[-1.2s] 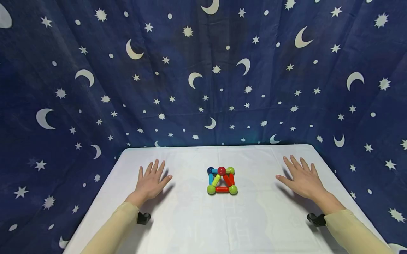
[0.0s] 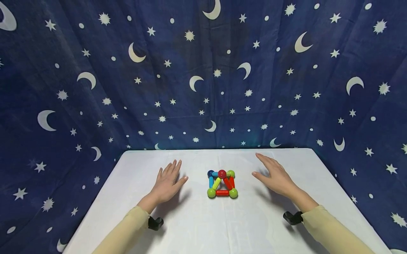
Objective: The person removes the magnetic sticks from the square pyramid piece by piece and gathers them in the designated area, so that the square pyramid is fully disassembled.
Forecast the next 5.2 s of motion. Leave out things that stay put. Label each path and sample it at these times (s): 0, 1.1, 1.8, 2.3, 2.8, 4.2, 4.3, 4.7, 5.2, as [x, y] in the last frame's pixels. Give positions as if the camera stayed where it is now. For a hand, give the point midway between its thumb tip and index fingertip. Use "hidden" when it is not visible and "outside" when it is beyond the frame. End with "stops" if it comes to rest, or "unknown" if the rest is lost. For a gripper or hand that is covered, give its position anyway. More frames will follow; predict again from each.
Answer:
blue magnetic stick: [216, 174] [216, 174] hidden hidden hidden hidden hidden hidden [226, 174]
lime green magnetic stick: [217, 184] [217, 184] [217, 182] [213, 178] [213, 177] [205, 178] [205, 178] [206, 172] [212, 166]
red magnetic stick: [228, 184] [228, 184] [228, 186] [223, 185] [223, 184] [223, 183] [223, 183] [220, 184] [213, 182]
left hand: [184, 169] [214, 177] [221, 180] [218, 176] [218, 176] [207, 177] [208, 181] [206, 180] [208, 174]
right hand: [256, 164] [228, 169] [223, 175] [220, 173] [220, 172] [220, 171] [220, 172] [222, 173] [222, 175]

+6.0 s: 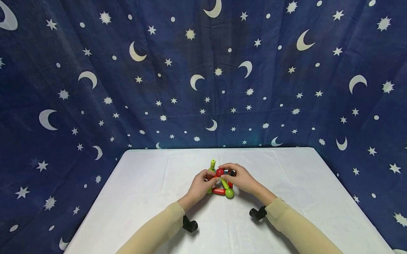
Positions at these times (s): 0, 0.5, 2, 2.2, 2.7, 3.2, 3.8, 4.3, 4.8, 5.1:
red magnetic ball: [220, 172] [220, 172] [222, 171] [223, 173] [222, 176] [217, 174] [217, 174] [217, 174] [226, 171] [234, 170]
lime green magnetic stick: [212, 165] [212, 165] [218, 163] [221, 163] [225, 164] stops
red magnetic stick: [214, 179] [214, 179] [203, 175] [203, 171] [205, 166] stops
left hand: [219, 178] [219, 178] [206, 184] [206, 179] [205, 174] [216, 178] [216, 179] [215, 179] [207, 177] [206, 176]
right hand: [221, 172] [221, 172] [223, 172] [224, 173] [224, 176] [218, 175] [218, 175] [218, 175] [227, 172] [235, 171]

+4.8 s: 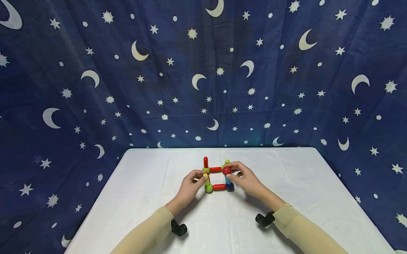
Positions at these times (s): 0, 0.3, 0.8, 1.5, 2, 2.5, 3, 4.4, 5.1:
red magnetic ball: [227, 171] [236, 170] [242, 171] [240, 173] [238, 173] [238, 173] [255, 162] [253, 160] [252, 159]
left hand: [208, 176] [207, 175] [226, 176] [239, 177] [237, 178] [237, 178] [237, 181] [227, 188] [227, 188]
right hand: [228, 171] [236, 170] [242, 171] [241, 174] [240, 174] [241, 173] [256, 163] [255, 159] [255, 159]

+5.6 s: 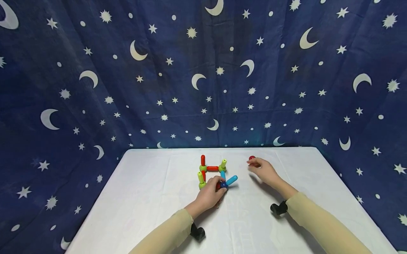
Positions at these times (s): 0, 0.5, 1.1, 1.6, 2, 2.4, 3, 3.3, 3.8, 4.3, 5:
blue magnetic stick: [231, 180] [231, 178] [231, 177] [231, 177] [231, 177] [234, 177] [255, 175] stops
lime green magnetic stick: [224, 164] [223, 163] [223, 163] [223, 162] [223, 162] [223, 163] [223, 162] [223, 162] [223, 163] [226, 165] [228, 175]
red magnetic stick: [203, 160] [202, 160] [202, 160] [202, 160] [202, 160] [203, 160] [202, 160] [202, 160] [202, 160] [205, 160] [214, 160]
left hand: [227, 187] [227, 185] [227, 185] [227, 186] [227, 186] [227, 186] [227, 186] [227, 186] [227, 186] [228, 189] [215, 194]
right hand: [250, 165] [233, 179] [233, 177] [234, 178] [234, 178] [236, 177] [257, 173] [257, 173] [257, 173] [256, 166] [227, 176]

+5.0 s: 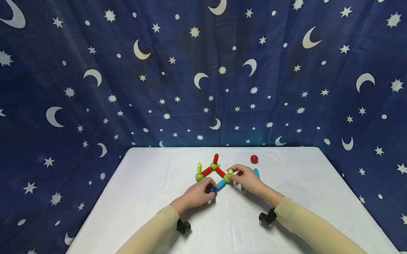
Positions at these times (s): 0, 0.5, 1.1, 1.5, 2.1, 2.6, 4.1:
lime green magnetic stick: [230, 174] [225, 176] [227, 173] [226, 172] [226, 172] [226, 172] [265, 172]
left hand: [216, 193] [216, 180] [222, 179] stops
right hand: [229, 175] [225, 177] [229, 173] [229, 171] [229, 171] [229, 172] [267, 172]

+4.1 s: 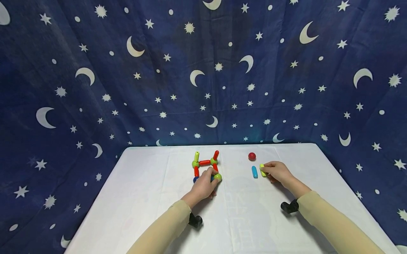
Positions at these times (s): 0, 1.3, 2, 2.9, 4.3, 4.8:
magnetic stick-and-ball frame: [206, 171] [206, 171] [214, 177] [212, 172] stops
red magnetic stick: [216, 155] [216, 155] [230, 170] [224, 174] [227, 174] [228, 174]
left hand: [220, 179] [220, 180] [223, 192] [211, 181] [223, 183] [223, 183]
right hand: [265, 169] [265, 169] [237, 169] [226, 176] [230, 174] [230, 174]

